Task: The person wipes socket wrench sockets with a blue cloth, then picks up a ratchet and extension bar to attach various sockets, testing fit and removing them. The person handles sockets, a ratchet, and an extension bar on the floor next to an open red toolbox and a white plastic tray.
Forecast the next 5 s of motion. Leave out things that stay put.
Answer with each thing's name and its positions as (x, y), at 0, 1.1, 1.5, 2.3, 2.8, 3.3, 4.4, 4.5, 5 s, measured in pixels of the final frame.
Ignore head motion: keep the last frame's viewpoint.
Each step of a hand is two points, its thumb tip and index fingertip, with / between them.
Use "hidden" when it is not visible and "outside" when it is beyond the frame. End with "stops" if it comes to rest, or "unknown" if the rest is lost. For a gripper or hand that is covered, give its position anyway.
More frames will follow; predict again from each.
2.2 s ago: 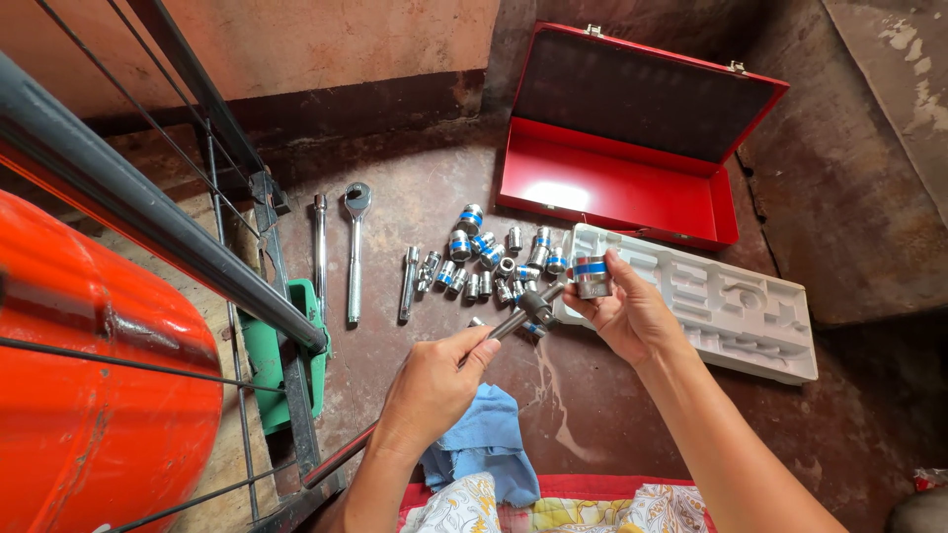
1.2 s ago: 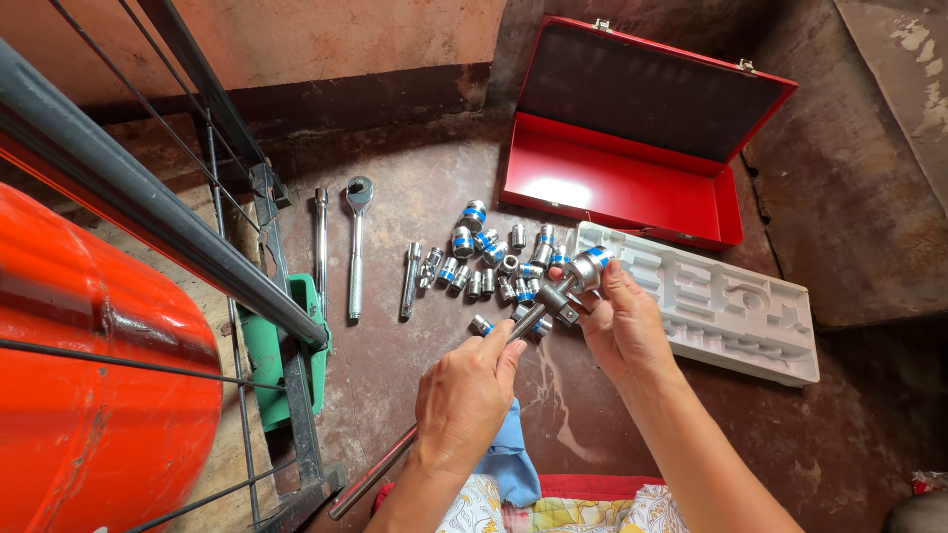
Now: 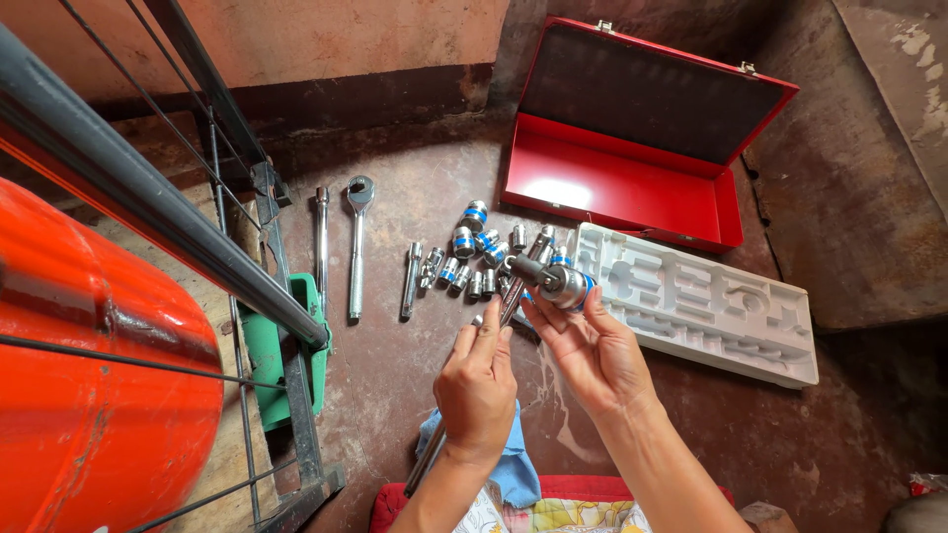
chrome sliding T-handle bar: (481, 357) (491, 351) (521, 343) (543, 280) (562, 307) (530, 350) (510, 290) (533, 298) (591, 289)
large chrome socket with blue band: (572, 289) (570, 327) (605, 310) (569, 335) (583, 337) (553, 357) (645, 294) (657, 264) (706, 231)
blue cloth: (501, 462) (501, 462) (501, 462) (501, 462) (498, 438) (525, 243) (530, 304) (550, 329) (501, 405)
left hand: (507, 329)/(497, 297) (523, 326)/(509, 315) (497, 386)/(505, 388) (518, 316)/(538, 332) (493, 441)/(494, 411) (534, 220)/(508, 196) (544, 252)/(556, 262) (575, 268)/(585, 274) (516, 368)/(529, 373)
right hand: (598, 287)/(563, 284) (564, 280)/(548, 287) (604, 266)/(597, 275) (558, 291)/(545, 284) (559, 299)/(555, 303) (521, 340)/(517, 335) (626, 237)/(609, 239) (653, 194)/(613, 199) (710, 163)/(688, 183)

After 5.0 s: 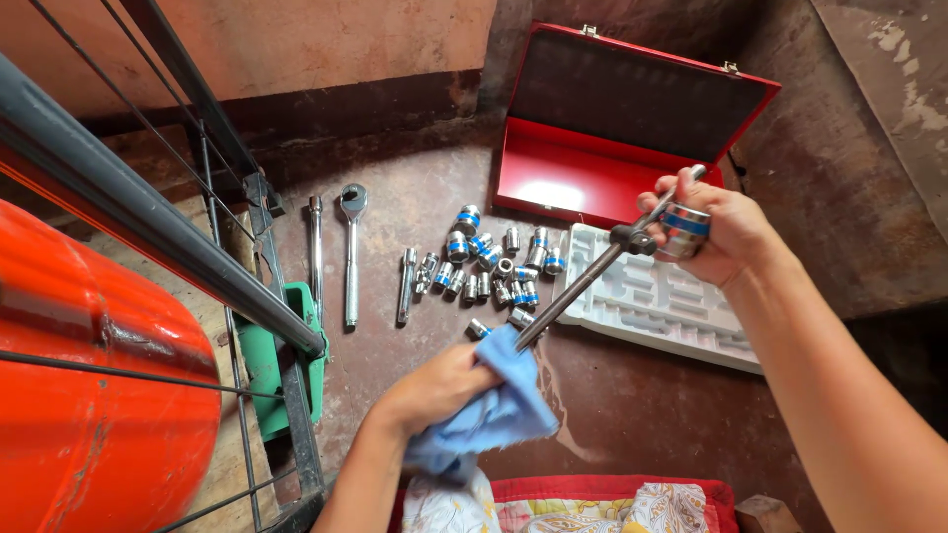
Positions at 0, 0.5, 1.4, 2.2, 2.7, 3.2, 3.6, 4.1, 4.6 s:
chrome sliding T-handle bar: (575, 292) (579, 322) (550, 363) (539, 334) (537, 362) (537, 339) (547, 266) (546, 247) (563, 238)
large chrome socket with blue band: (683, 231) (663, 257) (639, 250) (595, 336) (606, 302) (632, 264) (665, 244) (671, 240) (681, 231)
blue cloth: (486, 407) (458, 510) stops
left hand: (504, 372)/(518, 377) (508, 357)/(536, 360) (511, 422)/(511, 455) (531, 376)/(540, 397) (528, 385)/(550, 415) (514, 358)/(555, 384) (471, 312)/(496, 330) (469, 286)/(491, 305) (477, 282)/(504, 311)
right hand: (683, 166)/(664, 185) (650, 201)/(634, 214) (650, 216)/(631, 224) (571, 287)/(562, 295) (587, 254)/(581, 262) (612, 211)/(603, 222) (660, 185)/(644, 195) (662, 183)/(648, 188) (667, 174)/(663, 176)

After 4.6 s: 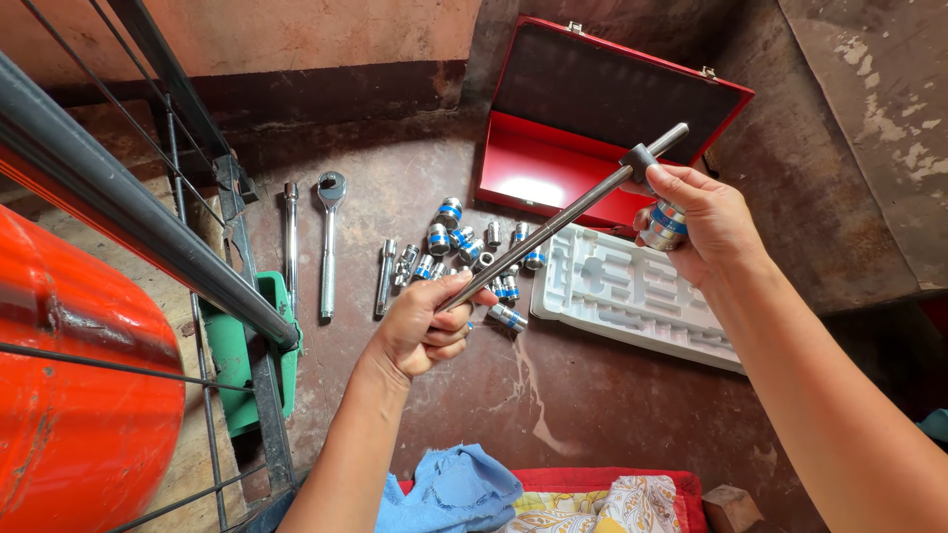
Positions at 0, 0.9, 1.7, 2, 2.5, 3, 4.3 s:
large chrome socket with blue band: (665, 225) (648, 249) (634, 263) (644, 270) (636, 283) (591, 291) (569, 332)
left hand: (459, 272)/(487, 302) (461, 267)/(478, 251) (404, 268)/(405, 254) (411, 256)/(424, 255) (433, 257)/(455, 275) (468, 315)/(475, 353) (486, 297)/(488, 344)
right hand: (653, 167)/(648, 169) (648, 189)/(632, 189) (627, 204)/(610, 202) (625, 218)/(617, 211) (615, 235)/(610, 228) (574, 243)/(561, 240) (548, 286)/(540, 283)

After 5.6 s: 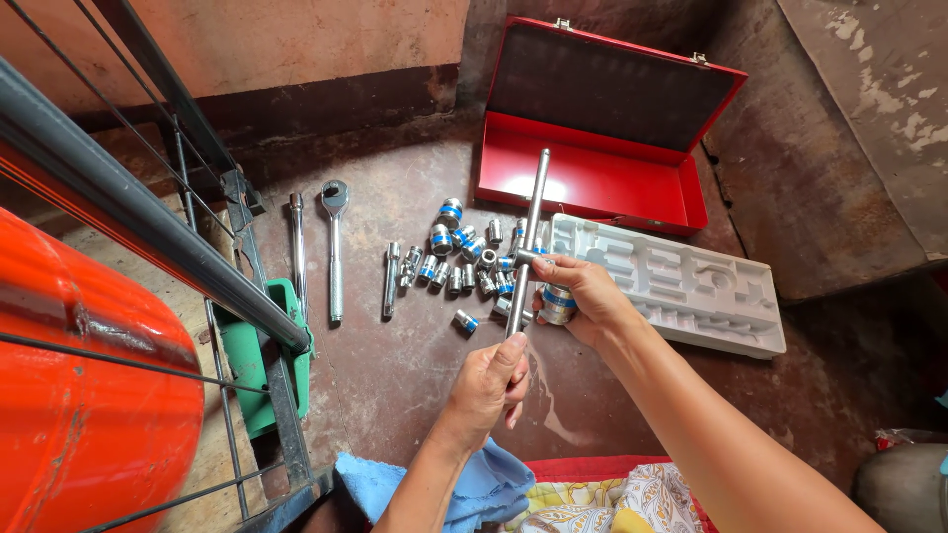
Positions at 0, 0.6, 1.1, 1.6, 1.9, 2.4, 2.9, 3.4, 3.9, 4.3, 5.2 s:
chrome sliding T-handle bar: (521, 281) (526, 250) (510, 283) (500, 311) (485, 312) (473, 307) (458, 327) (487, 337) (488, 361) (471, 358) (435, 355)
large chrome socket with blue band: (557, 305) (558, 307) (544, 303) (544, 286) (552, 269) (563, 257) (561, 258) (537, 315) (538, 284) (549, 256) (541, 279)
left hand: (514, 336)/(513, 380) (508, 349)/(512, 344) (504, 327)/(510, 341) (493, 352)/(502, 374) (477, 351)/(488, 359) (470, 363)/(472, 374) (459, 337)/(473, 351) (494, 341)/(498, 363) (496, 350)/(508, 365) (477, 348)/(490, 343) (440, 338)/(447, 337)
right hand: (536, 260)/(528, 263) (536, 264)/(524, 253) (534, 257)/(520, 253) (535, 243)/(524, 243) (570, 241)/(545, 245) (558, 278)/(558, 236) (566, 265)/(556, 242) (522, 278)/(512, 286) (536, 244)/(529, 257) (574, 248)/(546, 255) (562, 268)/(551, 276)

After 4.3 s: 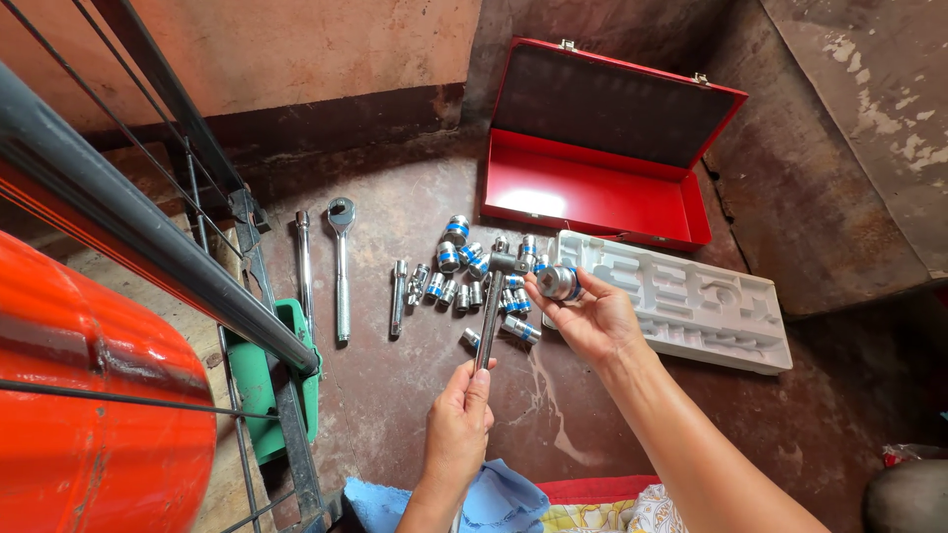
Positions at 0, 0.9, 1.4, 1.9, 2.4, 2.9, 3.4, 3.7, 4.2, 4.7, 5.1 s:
chrome sliding T-handle bar: (478, 382) (441, 377) (418, 372) (421, 370) (421, 372) (423, 370) (430, 372) (433, 373) (433, 373) stops
large chrome socket with blue band: (560, 283) (545, 300) (484, 332) hidden hidden hidden (444, 290) stops
medium chrome socket with blue band: hidden hidden hidden hidden (466, 303) (474, 298) (469, 285) (473, 278) (468, 283) (477, 268) (467, 257)
short chrome socket with blue band: (471, 339) (471, 339) (471, 339) (452, 314) hidden hidden hidden hidden hidden hidden hidden
left hand: (484, 372)/(497, 366) (446, 360)/(453, 358) (427, 363)/(429, 380) (429, 361)/(429, 381) (429, 363)/(428, 383) (432, 364)/(431, 382) (440, 366)/(437, 383) (441, 368)/(439, 384) (442, 367)/(440, 383) (444, 369)/(439, 385) (450, 372)/(442, 387)
right hand: (581, 268)/(552, 275) (567, 287)/(556, 294) (490, 354)/(509, 337) (461, 341)/(458, 317) (458, 306)/(455, 288) (458, 303)/(460, 286) (461, 291)/(460, 277) (473, 284)/(467, 269) (476, 284)/(469, 284) (482, 272)/(479, 266) (466, 264)/(459, 253)

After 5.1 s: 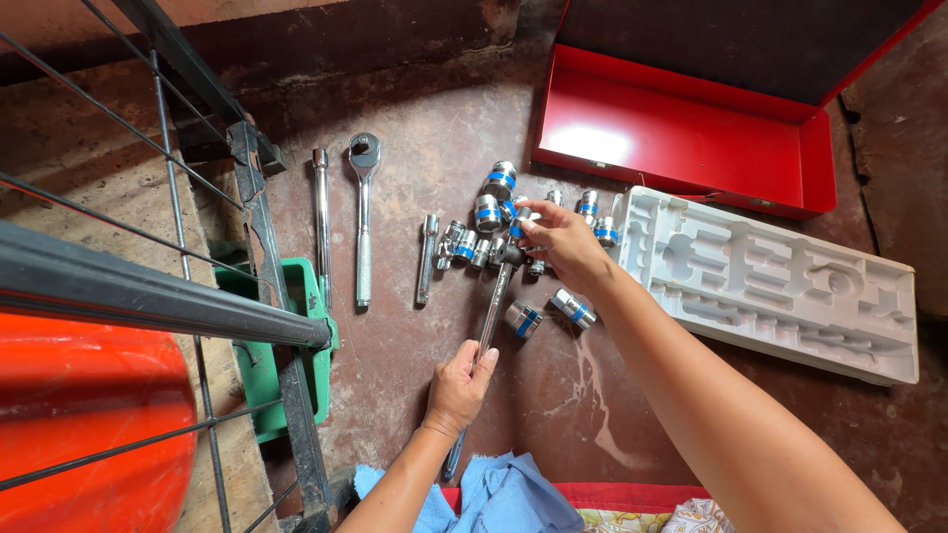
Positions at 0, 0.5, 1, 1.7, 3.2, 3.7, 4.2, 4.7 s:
small chrome socket: hidden hidden hidden (554, 262) (536, 254) (525, 257) (528, 259) (533, 261)
right hand: (523, 225)/(516, 209) (519, 224)/(512, 214) (538, 228)/(543, 215) (543, 267)/(552, 268) (537, 268)/(542, 234) (525, 266)/(524, 247) (530, 265)/(526, 247) (537, 278)/(539, 251)

